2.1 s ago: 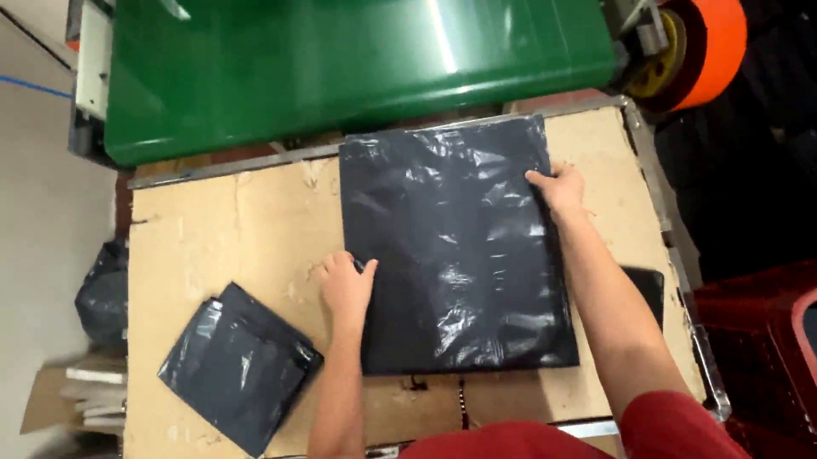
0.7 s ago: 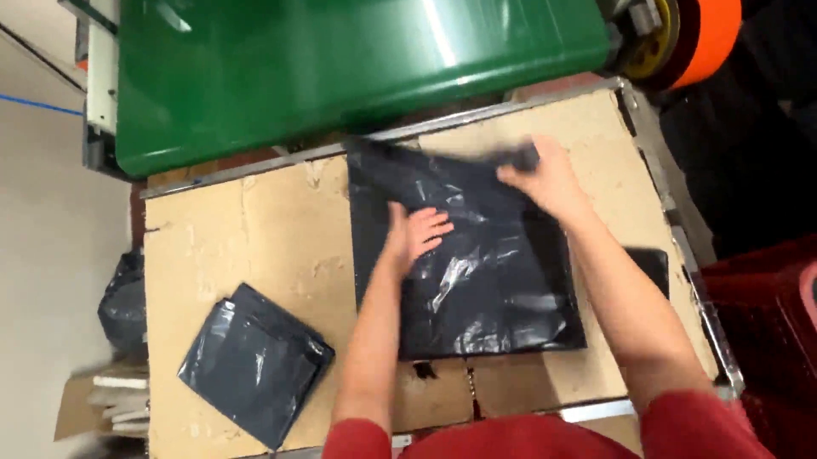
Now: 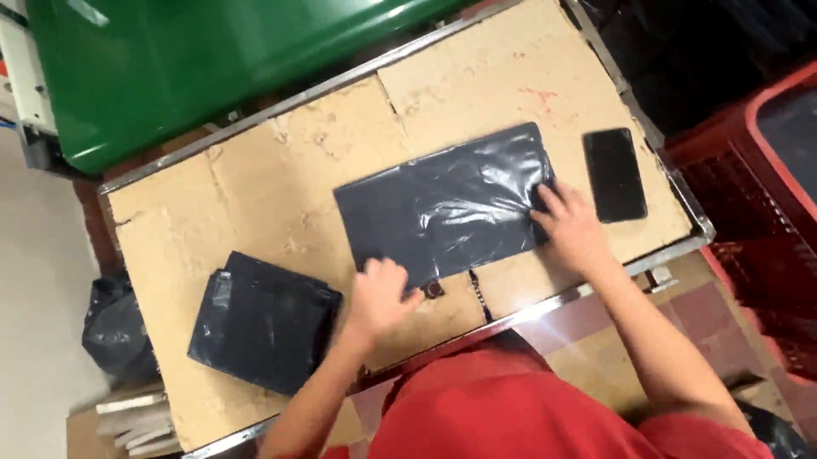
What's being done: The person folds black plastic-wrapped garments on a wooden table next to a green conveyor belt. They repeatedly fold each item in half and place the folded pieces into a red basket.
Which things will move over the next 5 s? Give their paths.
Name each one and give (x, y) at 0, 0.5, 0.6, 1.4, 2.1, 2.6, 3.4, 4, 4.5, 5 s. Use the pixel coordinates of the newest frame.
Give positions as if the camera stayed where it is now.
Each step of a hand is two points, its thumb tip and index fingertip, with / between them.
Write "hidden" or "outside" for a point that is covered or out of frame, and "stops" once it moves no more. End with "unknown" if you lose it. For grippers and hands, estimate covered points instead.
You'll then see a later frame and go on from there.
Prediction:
black plastic bag: (447, 208) (481, 233) (499, 219) (525, 216) (433, 263) (379, 299) (249, 323) (261, 306) (381, 314) outside
left hand: (420, 298)/(398, 284) (472, 235)/(480, 236) (448, 174)/(460, 214) (478, 190)/(478, 199) (193, 314)/(188, 312) (218, 293)/(197, 300) (191, 327)/(170, 326) (248, 280)/(215, 265) (367, 288)/(366, 275) (507, 261)/(509, 253)
right hand: (550, 243)/(535, 214) (489, 302)/(473, 287) (521, 275)/(518, 290) (538, 248)/(543, 244) (459, 250)/(464, 235) (393, 295)/(414, 251) (300, 328)/(322, 291) (286, 407)/(259, 380) (410, 295)/(416, 265) outside

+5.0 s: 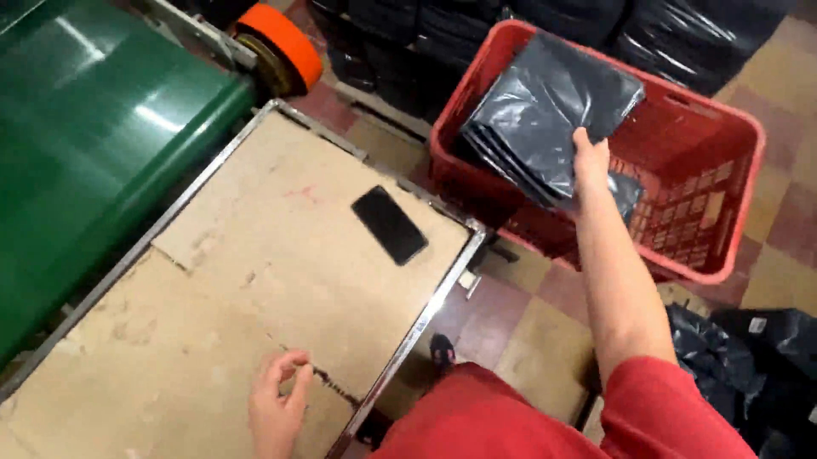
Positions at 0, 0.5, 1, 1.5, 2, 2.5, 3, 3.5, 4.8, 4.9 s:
black plastic bag: (549, 112) (516, 133) hidden hidden hidden hidden hidden hidden hidden hidden
black plastic bag: hidden hidden outside outside (55, 229) (234, 245) stops
left hand: (304, 368)/(306, 358) (235, 389)/(236, 385) (28, 386)/(54, 381) outside/(7, 372) outside outside outside outside outside outside
right hand: (578, 127)/(583, 121) (535, 145)/(566, 142) (207, 227)/(219, 221) (147, 196)/(179, 210) (243, 290)/(248, 293) (248, 453)/(254, 433) outside/(240, 456) outside outside outside

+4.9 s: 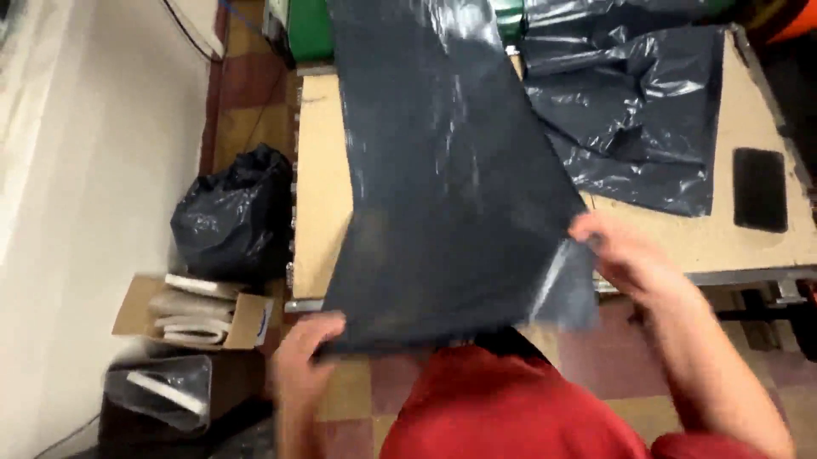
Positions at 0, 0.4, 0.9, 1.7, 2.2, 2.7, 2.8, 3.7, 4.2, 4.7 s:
black plastic bag: (447, 172) (475, 143) (439, 173) (435, 167) (438, 194) (441, 212) (444, 204) (445, 213) (434, 210) (464, 213)
left hand: (322, 370)/(343, 328) (310, 275)/(317, 254) (352, 137)/(341, 138) (459, 158)/(454, 147) (340, 168)/(379, 168) (349, 204)/(333, 200) (371, 198)/(358, 182) (387, 289)/(383, 285) (415, 286)/(408, 287) (410, 200)/(406, 202)
right hand: (596, 252)/(577, 237) (638, 177)/(632, 172) (482, 99)/(490, 101) (469, 97)/(483, 82) (517, 183)/(510, 180) (558, 230)/(528, 217) (532, 238)/(518, 211) (417, 280)/(414, 245) (422, 288)/(416, 261) (499, 230)/(483, 241)

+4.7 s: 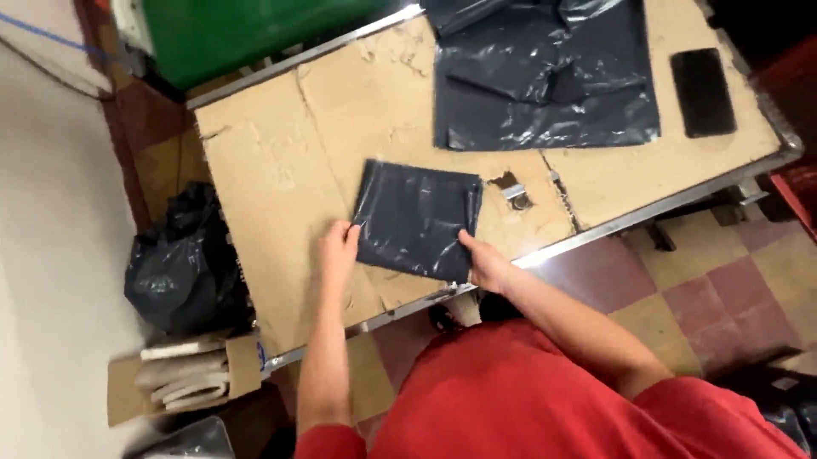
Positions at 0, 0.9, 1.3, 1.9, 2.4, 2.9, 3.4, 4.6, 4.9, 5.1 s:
black plastic bag: (416, 221) (357, 244) stops
black plastic bag: (543, 70) (496, 32) (499, 37) (498, 25) (501, 18) (509, 61) (534, 150) (488, 127) (494, 124) (525, 148)
left hand: (356, 227)/(352, 229) (553, 79)/(581, 60) (521, 115)/(527, 100) (536, 143)/(490, 106) (507, 130)/(511, 120) (571, 188)/(564, 191) (583, 114)/(555, 115) (586, 79)/(563, 50) (477, 48)/(509, 46) (429, 79)/(477, 65)
right hand: (457, 230)/(446, 243) (608, 88)/(593, 60) (638, 72)/(636, 75) (603, 32)/(607, 32) (621, 90)/(654, 78) (603, 186)/(596, 161) (737, 100)/(761, 95) outside outside (638, 18)/(641, 11)

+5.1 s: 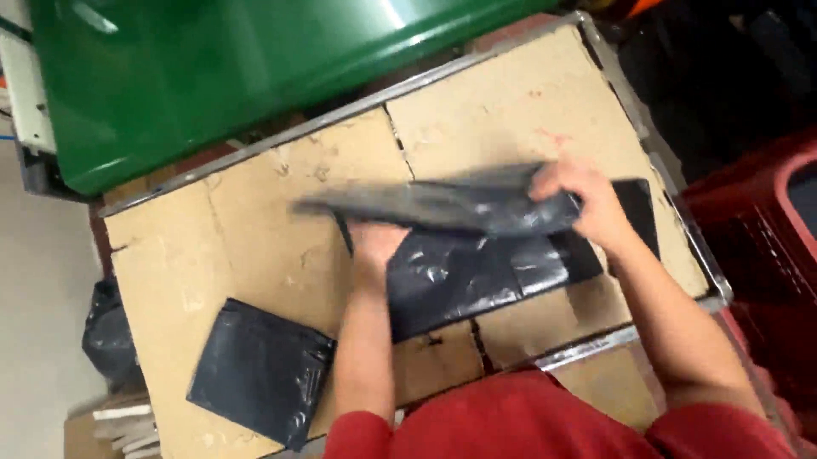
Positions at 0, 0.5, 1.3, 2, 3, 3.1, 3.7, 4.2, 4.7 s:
black plastic bag: (466, 242) (464, 256) (516, 255) (504, 308) (271, 374) (281, 390) (725, 347) outside outside
left hand: (342, 202)/(395, 185) (412, 313)/(371, 273) (439, 221)/(452, 248) (416, 372)/(406, 362) (248, 348)/(231, 340) (264, 364)/(243, 337) (675, 373)/(623, 310) (653, 381)/(652, 384) (598, 356)/(597, 352)
right hand: (529, 207)/(531, 201) (580, 278)/(565, 267) (551, 313)/(542, 322) (499, 287)/(505, 278) (294, 383)/(310, 336) (291, 401)/(309, 329) outside/(806, 382) outside outside

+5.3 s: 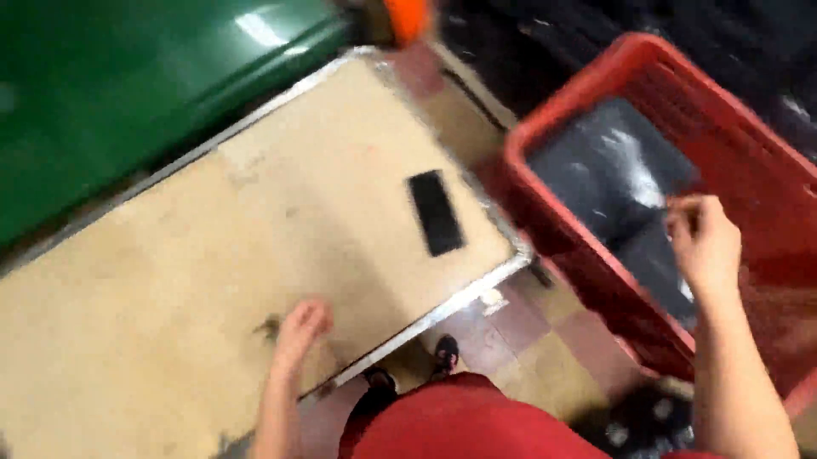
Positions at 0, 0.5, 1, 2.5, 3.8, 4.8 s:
black plastic bag: hidden hidden outside (104, 345) (60, 404) outside
left hand: (322, 307)/(326, 312) (118, 263)/(127, 267) (10, 243)/(60, 228) (130, 384)/(124, 363) outside outside
right hand: (684, 219)/(679, 208) (265, 196)/(267, 199) (237, 116)/(246, 133) (236, 379)/(223, 362) (191, 383)/(221, 373) outside

